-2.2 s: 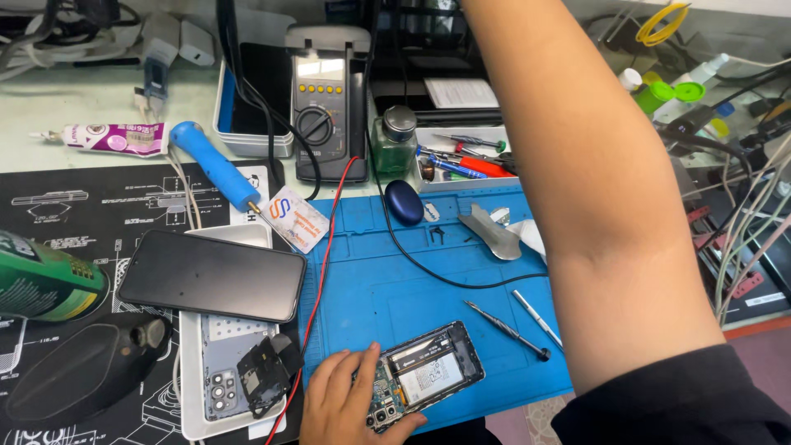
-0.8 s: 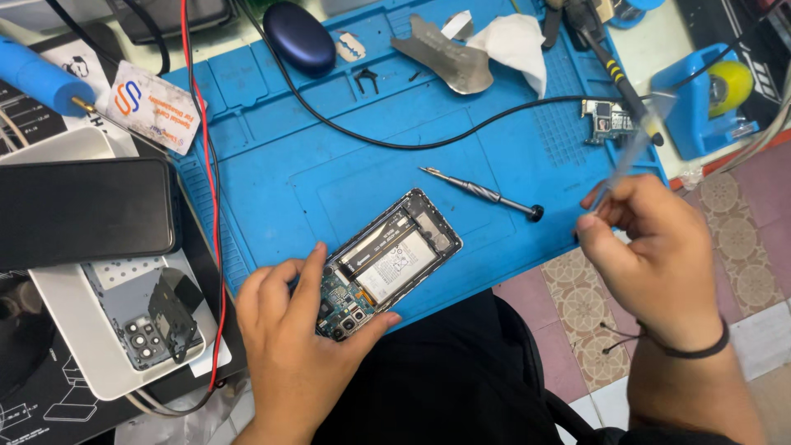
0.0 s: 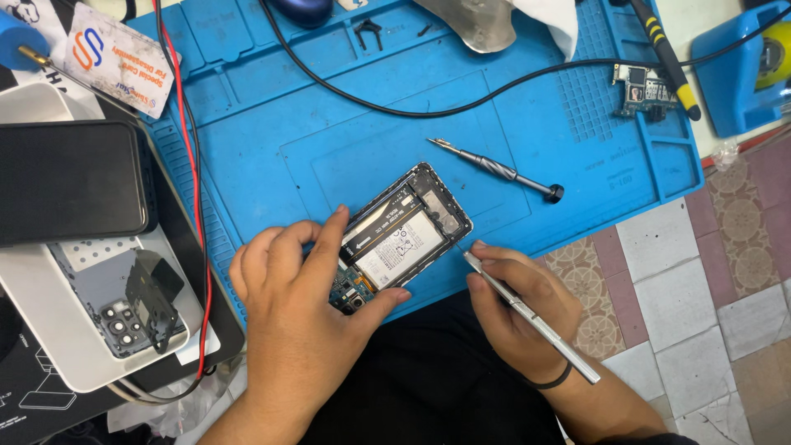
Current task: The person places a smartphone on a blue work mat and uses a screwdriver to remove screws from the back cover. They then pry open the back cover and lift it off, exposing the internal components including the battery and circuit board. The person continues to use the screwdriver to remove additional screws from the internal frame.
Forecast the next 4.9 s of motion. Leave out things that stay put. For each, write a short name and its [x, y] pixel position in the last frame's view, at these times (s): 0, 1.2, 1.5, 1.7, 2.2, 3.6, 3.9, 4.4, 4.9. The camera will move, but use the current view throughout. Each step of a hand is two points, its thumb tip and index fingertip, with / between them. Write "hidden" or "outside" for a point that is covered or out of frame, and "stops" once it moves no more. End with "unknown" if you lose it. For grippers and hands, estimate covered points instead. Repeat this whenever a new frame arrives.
silver craft knife: [525, 313] [528, 309] [496, 294] [474, 288] [457, 290] [550, 264] [587, 187] [531, 120] [484, 101]
left hand: [404, 301]/[344, 215] [416, 291]/[357, 197] [427, 285]/[388, 172] [422, 284]/[392, 181] [409, 275]/[394, 189] [412, 294]/[397, 175] [391, 296]/[422, 200] [425, 304]/[416, 212] [440, 304]/[423, 212]
right hand: [472, 272]/[497, 261] [482, 264]/[501, 253] [461, 253]/[473, 239] [443, 254]/[453, 240] [432, 253]/[437, 239] [502, 247]/[502, 218] [531, 202]/[515, 187] [491, 175]/[483, 164] [459, 169]/[451, 155]

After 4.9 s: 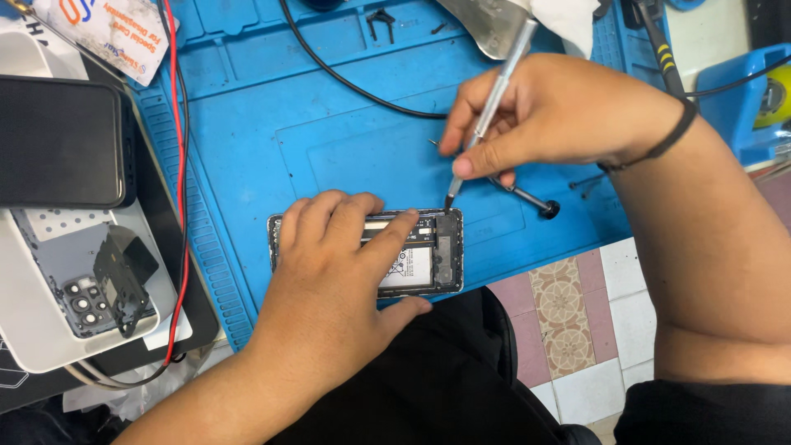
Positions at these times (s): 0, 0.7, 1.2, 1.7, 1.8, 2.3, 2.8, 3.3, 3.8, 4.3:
silver craft knife: [489, 111] [460, 104] [426, 110] [425, 111] [444, 90] [424, 116] [419, 120] [415, 117] [491, 79] [576, 158]
left hand: [422, 312]/[415, 217] [432, 303]/[424, 212] [431, 303]/[424, 213] [434, 301]/[427, 214] [433, 300]/[426, 212] [432, 301]/[430, 214] [419, 290]/[453, 198] [421, 292]/[455, 194] [418, 292]/[455, 199] [429, 298]/[438, 205]
right hand: [457, 177]/[449, 162] [445, 153]/[429, 131] [418, 151]/[409, 116] [416, 164]/[408, 134] [424, 168]/[434, 141] [420, 164]/[419, 140] [412, 164]/[416, 143] [412, 165]/[413, 143] [464, 102]/[480, 83] [493, 186]/[526, 174]

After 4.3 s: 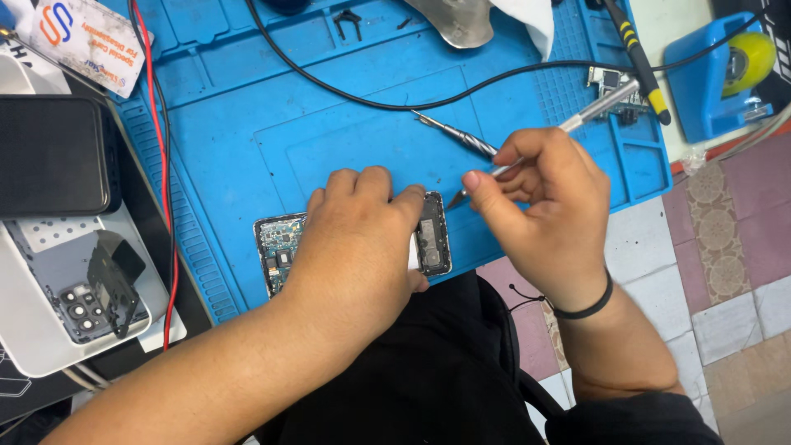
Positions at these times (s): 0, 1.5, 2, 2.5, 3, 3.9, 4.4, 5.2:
silver craft knife: [546, 138] [518, 158] [520, 162] [520, 166] [521, 167] [519, 166] [633, 138] [530, 116]
left hand: [418, 287]/[420, 195] [418, 288]/[432, 192] [417, 289]/[435, 194] [418, 288]/[435, 192] [414, 289]/[438, 193] [412, 286]/[436, 189] [416, 287]/[434, 188] [404, 277]/[407, 174]
right hand: [470, 173]/[500, 157] [463, 180]/[484, 168] [472, 190]/[481, 177] [473, 191]/[484, 177] [473, 190]/[486, 177] [471, 187]/[484, 174] [535, 164]/[551, 155] [505, 167]/[502, 146]

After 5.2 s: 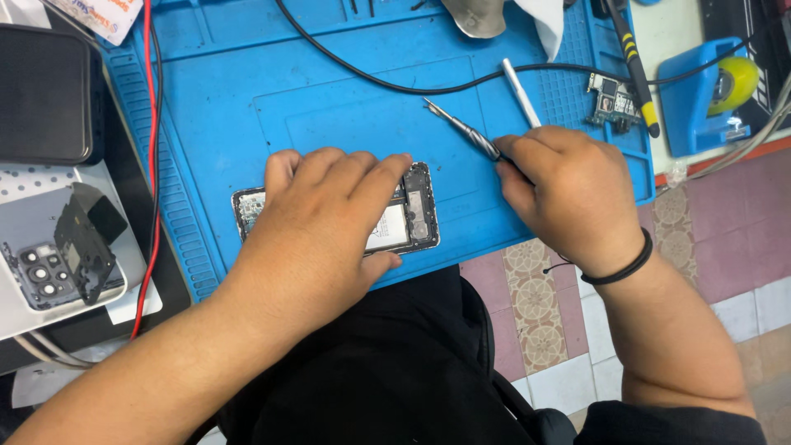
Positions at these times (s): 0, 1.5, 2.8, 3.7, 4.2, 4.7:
opened smartphone with exposed battery: [336, 219] [330, 201] stops
silver precision screwdriver with black cap: [481, 141] [465, 171] [490, 198] [496, 204] [491, 186] [493, 180]
left hand: [394, 265]/[407, 160] [429, 280]/[417, 207] [429, 284]/[395, 215] [429, 282]/[392, 196] stops
right hand: [500, 165]/[500, 143] [504, 170]/[511, 164] [513, 184]/[515, 189] [523, 188]/[525, 200] [522, 168]/[520, 186] [527, 165]/[523, 186]

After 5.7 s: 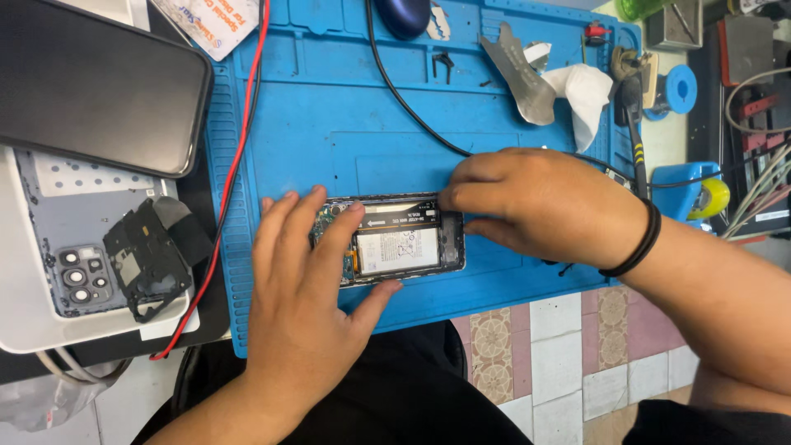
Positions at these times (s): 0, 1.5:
right hand: [470, 234]/[450, 207] [553, 225]/[563, 208]

